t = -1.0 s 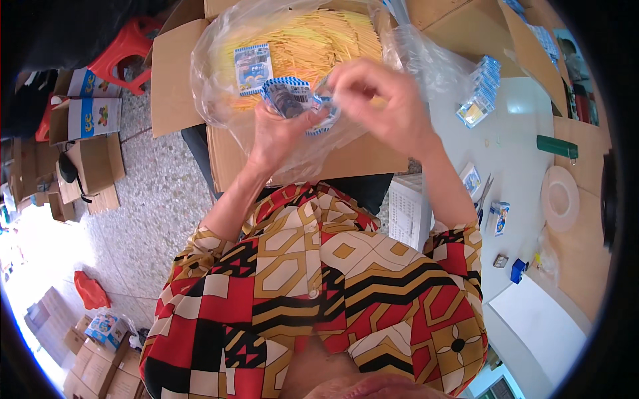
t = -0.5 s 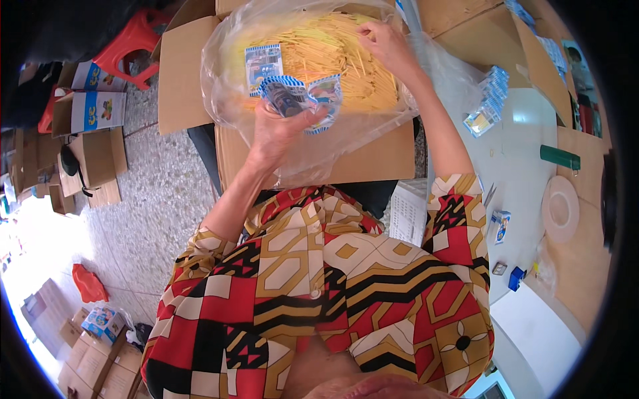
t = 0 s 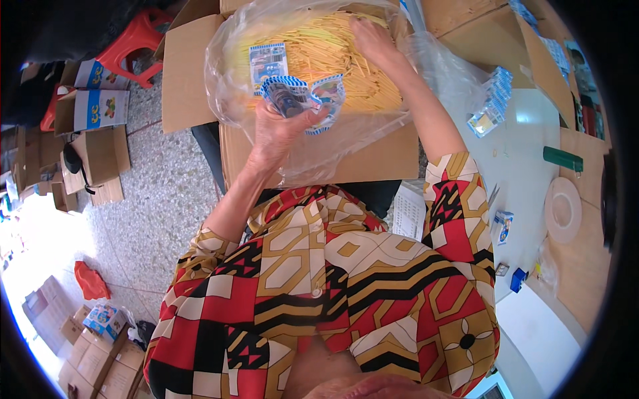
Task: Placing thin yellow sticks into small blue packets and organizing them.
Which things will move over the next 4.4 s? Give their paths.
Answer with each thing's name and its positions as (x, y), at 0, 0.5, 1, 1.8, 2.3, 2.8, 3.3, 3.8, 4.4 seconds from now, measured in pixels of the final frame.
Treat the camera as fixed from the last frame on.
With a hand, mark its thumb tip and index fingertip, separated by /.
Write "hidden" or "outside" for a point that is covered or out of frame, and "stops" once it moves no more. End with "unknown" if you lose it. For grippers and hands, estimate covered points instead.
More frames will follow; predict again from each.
stack of empty blue packets: (286, 97) (286, 98) (288, 95) (311, 92) (309, 88) (321, 86) (303, 79) (310, 84) (323, 87)
small blue packet: (326, 102) (326, 104) (329, 105) (346, 109) (345, 111) (361, 113) (482, 118) (473, 120) (482, 127)
small bunch of yellow sticks: hidden hidden (381, 73) (385, 79) (364, 90) (368, 94) (485, 122) (472, 120) (481, 125)
left hand: (322, 112)/(311, 90) (323, 117)/(309, 87) (325, 111)/(317, 93) (336, 109)/(332, 98) (340, 109)/(333, 86) (350, 111)/(346, 97) (326, 87)/(334, 89) (329, 89)/(337, 92) (344, 104)/(341, 90)
right hand: (360, 35)/(355, 26) (358, 31)/(354, 18) (373, 76)/(371, 75) (368, 86)/(363, 77) (374, 85)/(359, 63) (386, 93)/(378, 80) (497, 113)/(496, 105) (488, 119)/(492, 114) (386, 100)/(387, 82)

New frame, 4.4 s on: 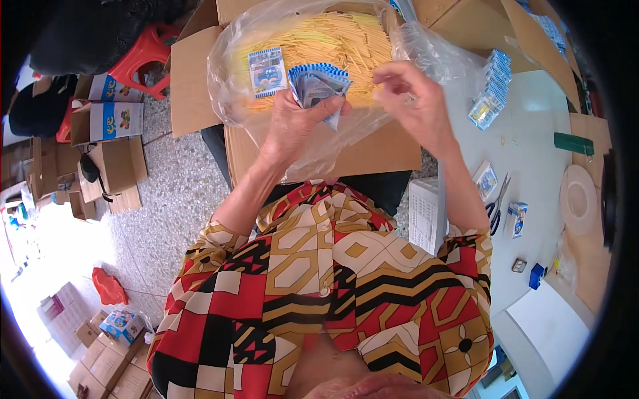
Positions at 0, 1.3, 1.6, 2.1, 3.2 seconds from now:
stack of empty blue packets: (318, 86) (307, 102) (304, 103) (290, 98) (293, 96)
left hand: (340, 101)/(337, 88) (330, 109)/(330, 97) (328, 114)/(327, 100) (324, 108)/(318, 90) (328, 110)/(322, 91)
right hand: (381, 93)/(381, 75) (347, 110)/(348, 101) (355, 93)/(350, 80) (387, 46)/(384, 39) (386, 87)/(385, 87)

